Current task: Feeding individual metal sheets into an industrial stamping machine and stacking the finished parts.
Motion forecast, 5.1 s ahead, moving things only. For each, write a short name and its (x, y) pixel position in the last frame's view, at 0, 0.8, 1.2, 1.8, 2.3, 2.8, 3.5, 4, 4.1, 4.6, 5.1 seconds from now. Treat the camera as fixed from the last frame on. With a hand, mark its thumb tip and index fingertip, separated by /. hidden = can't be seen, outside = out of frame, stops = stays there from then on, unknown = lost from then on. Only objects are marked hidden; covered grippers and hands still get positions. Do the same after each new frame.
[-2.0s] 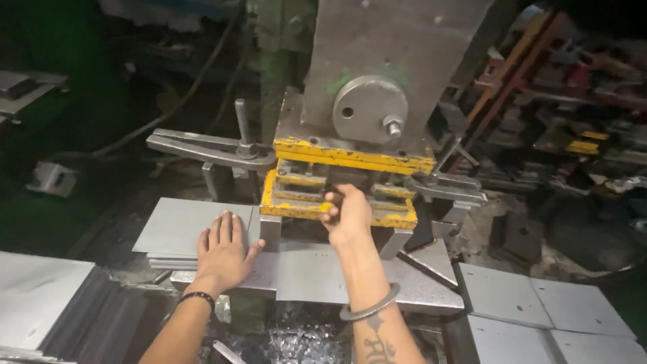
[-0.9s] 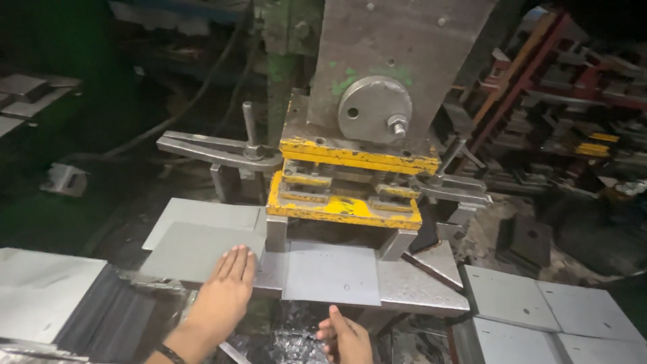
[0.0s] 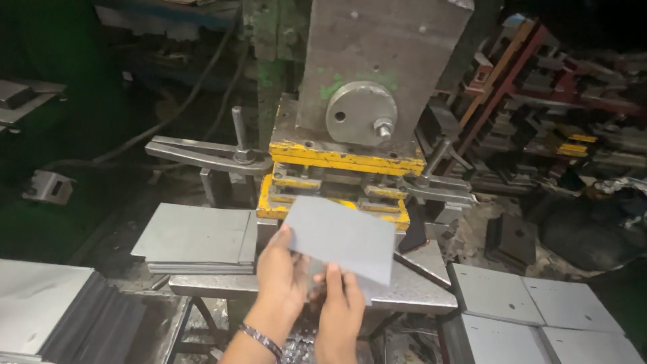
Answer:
grey metal sheet: (339, 240) (342, 195) (337, 196) (338, 195) (337, 196) (326, 284) (322, 278) stops
grey metal sheet: (192, 234) (192, 234) (192, 234) (192, 234) (195, 242) (190, 243) (187, 240) (196, 233) (243, 248) (331, 211) (337, 198)
left hand: (282, 229)/(295, 223) (240, 220)/(251, 216) (239, 225)/(222, 214) (259, 272)/(225, 227) (256, 282)/(233, 237) (240, 276)/(229, 242) (127, 252)/(139, 257) (128, 237)/(133, 248) (168, 251)/(181, 253) (276, 221)/(286, 225) (233, 220)/(240, 221)
right hand: (334, 268)/(323, 272) (336, 195)/(332, 200) (338, 197)/(330, 202) (340, 195)/(331, 201) (344, 193)/(342, 194) (338, 314)/(332, 314) (335, 330)/(326, 348) (324, 330)/(314, 344) (313, 328)/(302, 335) (334, 223)/(325, 228) (326, 201)/(322, 200)

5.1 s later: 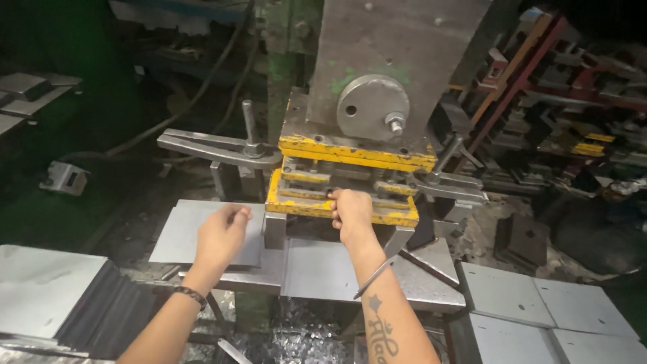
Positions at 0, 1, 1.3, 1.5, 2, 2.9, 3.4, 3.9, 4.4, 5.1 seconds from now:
grey metal sheet: (345, 190) (349, 187) (348, 188) (347, 186) (343, 260) (338, 273) stops
grey metal sheet: (202, 233) (209, 231) (206, 234) (206, 234) (208, 229) (337, 245) (352, 226) (346, 229) (341, 200) (347, 189)
left hand: (241, 211)/(249, 211) (269, 265)/(251, 218) (266, 267)/(250, 221) (267, 267)/(250, 220) (264, 266)/(251, 224) (280, 233)/(287, 231) (279, 224)/(286, 207) (305, 213)/(313, 221) (291, 200)/(294, 205) (237, 209)/(241, 210)
right hand: (334, 193)/(330, 193) (343, 191)/(338, 196) (347, 174)/(352, 178) (348, 187)/(345, 192) (348, 295)/(343, 308) (321, 300)/(316, 282) (362, 254)/(359, 260) (331, 298)/(318, 289) (339, 212)/(332, 214) (345, 189)/(340, 196)

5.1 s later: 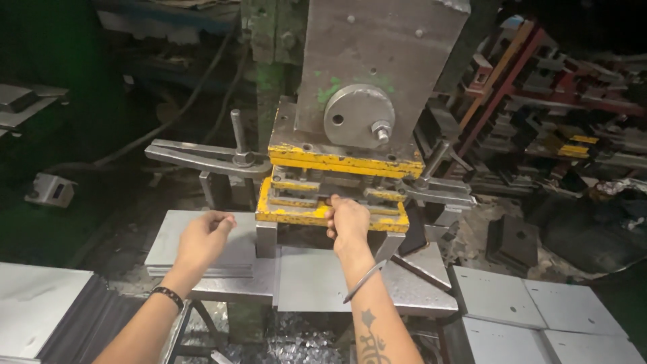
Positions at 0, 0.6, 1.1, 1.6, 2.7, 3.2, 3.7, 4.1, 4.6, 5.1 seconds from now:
grey metal sheet: (337, 196) (337, 196) (338, 197) (325, 277) (321, 281) stops
grey metal sheet: (200, 239) (204, 241) (201, 244) (198, 242) (336, 229) (341, 195) (341, 197) (340, 194) stops
left hand: (227, 219)/(231, 219) (248, 285)/(237, 239) (249, 290)/(236, 240) (244, 280)/(234, 243) (283, 240)/(284, 236) (250, 243)/(256, 238) (261, 247)/(244, 223) (251, 281)/(241, 244) (218, 258)/(189, 232) (167, 264)/(140, 268)
right hand: (335, 195)/(330, 203) (336, 197)/(329, 204) (339, 192)/(336, 191) (333, 308)/(329, 320) (342, 259)/(329, 265) (331, 196)/(328, 197) (340, 196)/(334, 204) (340, 194)/(331, 202) (339, 196)/(331, 201) (340, 197)/(335, 196)

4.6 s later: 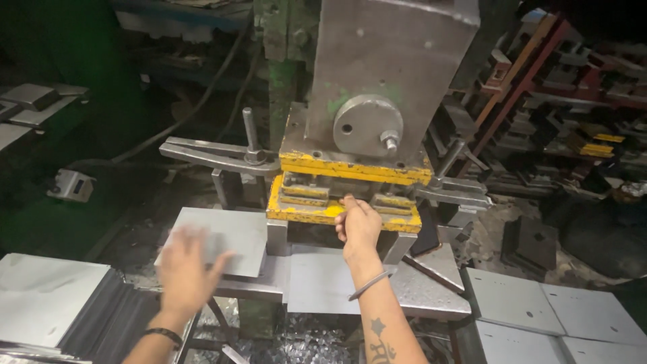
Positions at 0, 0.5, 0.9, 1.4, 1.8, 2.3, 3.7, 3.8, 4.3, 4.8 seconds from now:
grey metal sheet: (349, 195) (346, 195) (345, 194) (343, 200) (339, 271) (328, 283) stops
grey metal sheet: (215, 241) (213, 241) (211, 249) (193, 255) (186, 240) (340, 225) (346, 195) (347, 197) (346, 199) (339, 210)
grey metal sheet: hidden hidden hidden (237, 232) (237, 232) (237, 232) (214, 247) (214, 248) (214, 251) (204, 262)
left hand: (229, 256)/(201, 231) (180, 261)/(155, 264) (148, 269)/(158, 279) (125, 271)/(130, 284) (117, 281)/(124, 284) (287, 239)/(297, 240) (174, 267)/(162, 279) (173, 266)/(168, 279) (160, 272)/(168, 281) (134, 290)/(142, 296)
right hand: (349, 196)/(341, 202) (350, 197)/(345, 197) (348, 193)/(343, 195) (349, 208)/(349, 214) (347, 299)/(340, 310) (336, 260)/(326, 259) (343, 194)/(340, 203) (343, 194)/(339, 203) (346, 193)/(343, 197) (349, 224)/(350, 231)

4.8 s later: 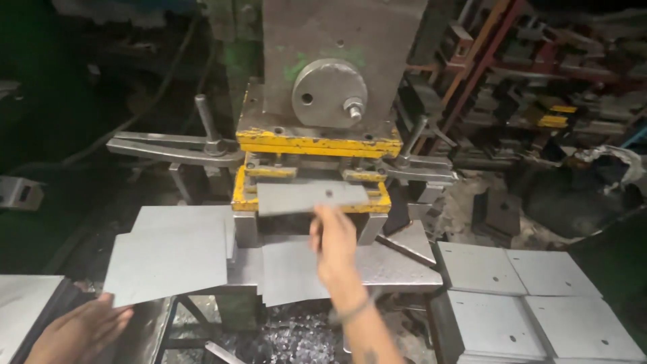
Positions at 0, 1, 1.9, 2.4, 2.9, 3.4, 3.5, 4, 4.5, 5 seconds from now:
grey metal sheet: (310, 197) (303, 270) stops
grey metal sheet: (167, 263) hidden hidden (337, 230) (312, 205) (315, 187) (312, 185) (313, 185) (310, 187) (301, 203)
right hand: (319, 210)/(320, 217) (323, 303)/(317, 321) (306, 316)/(301, 329) (311, 267)/(305, 256) (312, 211)/(310, 214) (306, 185)/(303, 188) (308, 183)/(306, 188) (314, 182)/(308, 191) (313, 185)/(308, 192) (320, 209)/(318, 218)

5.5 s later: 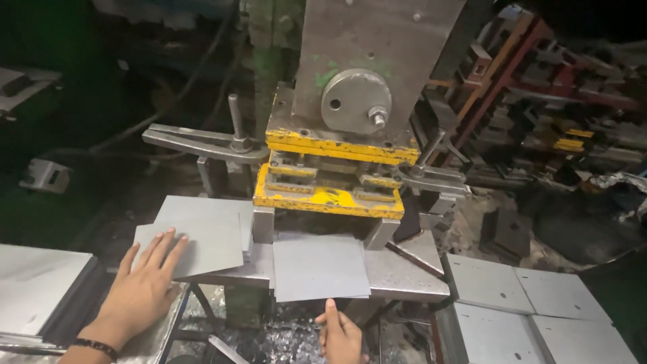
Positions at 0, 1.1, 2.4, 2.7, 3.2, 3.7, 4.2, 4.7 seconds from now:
grey metal sheet: (320, 269) (298, 295) (298, 295) (298, 295) (298, 295) (298, 295) (298, 295) hidden
grey metal sheet: (189, 246) (307, 256) (334, 187) (334, 189) (333, 188) (333, 190) (327, 232) (316, 270)
left hand: (177, 290)/(186, 237) (219, 232)/(212, 220) (235, 286)/(206, 226) stops
right hand: (330, 304)/(320, 324) (322, 279)/(316, 278) (334, 183)/(330, 190) (335, 182)/(328, 191) (336, 183)/(326, 188) (333, 176)/(332, 180) (336, 256)/(333, 265) (290, 299)/(313, 264)

